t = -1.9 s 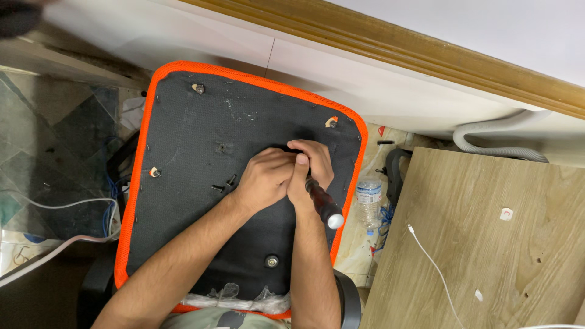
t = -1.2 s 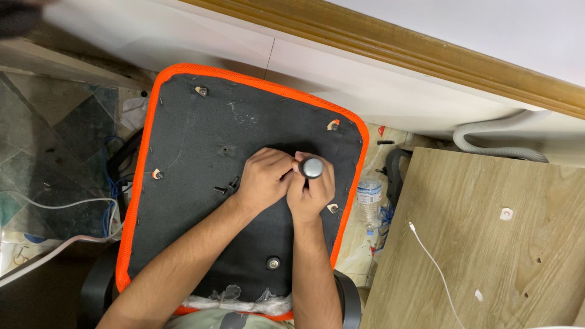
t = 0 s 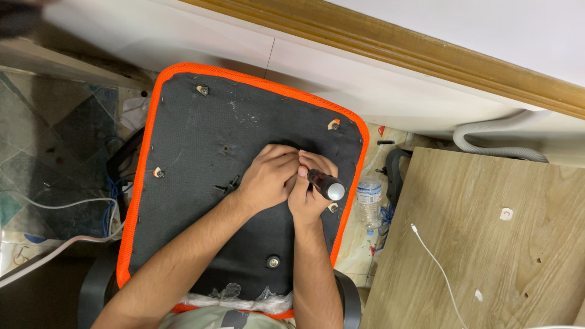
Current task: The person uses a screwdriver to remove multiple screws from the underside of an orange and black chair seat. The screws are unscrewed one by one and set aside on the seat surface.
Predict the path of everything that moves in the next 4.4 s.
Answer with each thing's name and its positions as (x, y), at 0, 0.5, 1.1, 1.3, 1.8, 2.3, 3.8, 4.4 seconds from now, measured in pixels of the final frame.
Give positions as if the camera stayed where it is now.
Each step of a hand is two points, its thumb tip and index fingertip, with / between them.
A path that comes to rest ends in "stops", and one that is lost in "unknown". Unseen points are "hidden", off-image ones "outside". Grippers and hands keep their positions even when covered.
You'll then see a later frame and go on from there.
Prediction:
red and black screwdriver: (318, 180) (325, 187) (332, 192) (336, 190) (335, 189) (336, 186) (332, 171) (358, 165)
black screw: hidden hidden (300, 167) (299, 165) (300, 166) (300, 167) (300, 165) (290, 160)
left hand: (297, 171)/(302, 166) (302, 170)/(300, 161) (298, 177)/(305, 150) (297, 173)/(299, 155) (300, 173)/(308, 151) (296, 176)/(301, 152) (302, 170)/(303, 159) (291, 161)/(294, 152)
right hand: (301, 165)/(300, 159) (306, 169)/(301, 163) (316, 169)/(310, 165) (316, 168)/(310, 165) (316, 168)/(310, 164) (314, 166)/(309, 163) (322, 182)/(311, 181) (343, 182)/(330, 172)

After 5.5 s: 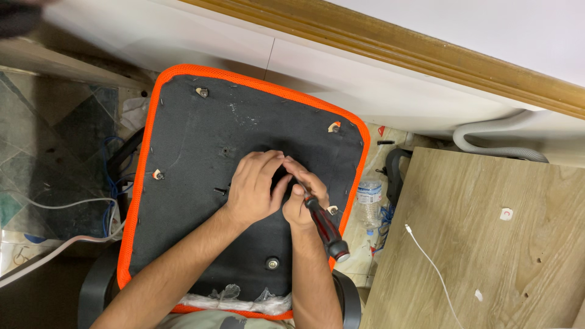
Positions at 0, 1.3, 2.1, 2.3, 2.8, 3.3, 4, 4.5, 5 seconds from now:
red and black screwdriver: (317, 213) (372, 157) (367, 134) (356, 139) (361, 136) (254, 148) (290, 160) stops
black screw: hidden (299, 180) (299, 177) (299, 177) (298, 177) (271, 176) (226, 176) stops
left hand: (289, 174)/(282, 155) (297, 186)/(301, 170) (295, 183)/(296, 171) (296, 183)/(296, 172) (296, 182)/(296, 170) (275, 192)/(239, 136) (287, 181)/(299, 169) stops
right hand: (298, 183)/(302, 169) (352, 136)/(346, 131) (345, 124)/(351, 124) (340, 129)/(346, 120) (342, 128)/(347, 118) (268, 170)/(269, 160) (328, 130)/(340, 128) (331, 128)/(336, 120) (328, 125)/(335, 121)

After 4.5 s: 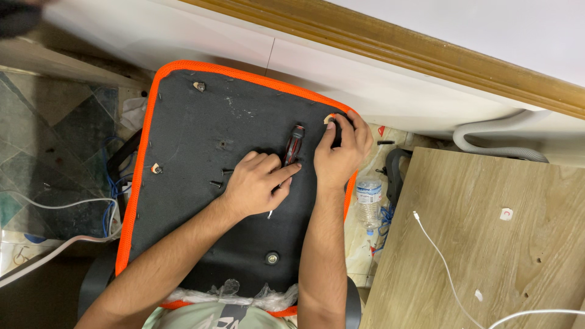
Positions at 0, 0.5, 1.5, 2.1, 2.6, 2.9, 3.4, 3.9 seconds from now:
right hand: (331, 125)/(336, 118) (328, 122)/(335, 118) (335, 140)/(332, 119) (326, 130)/(336, 119) (319, 130)/(335, 117) (318, 132)/(334, 118) (316, 133)/(334, 117) (330, 122)/(338, 117)

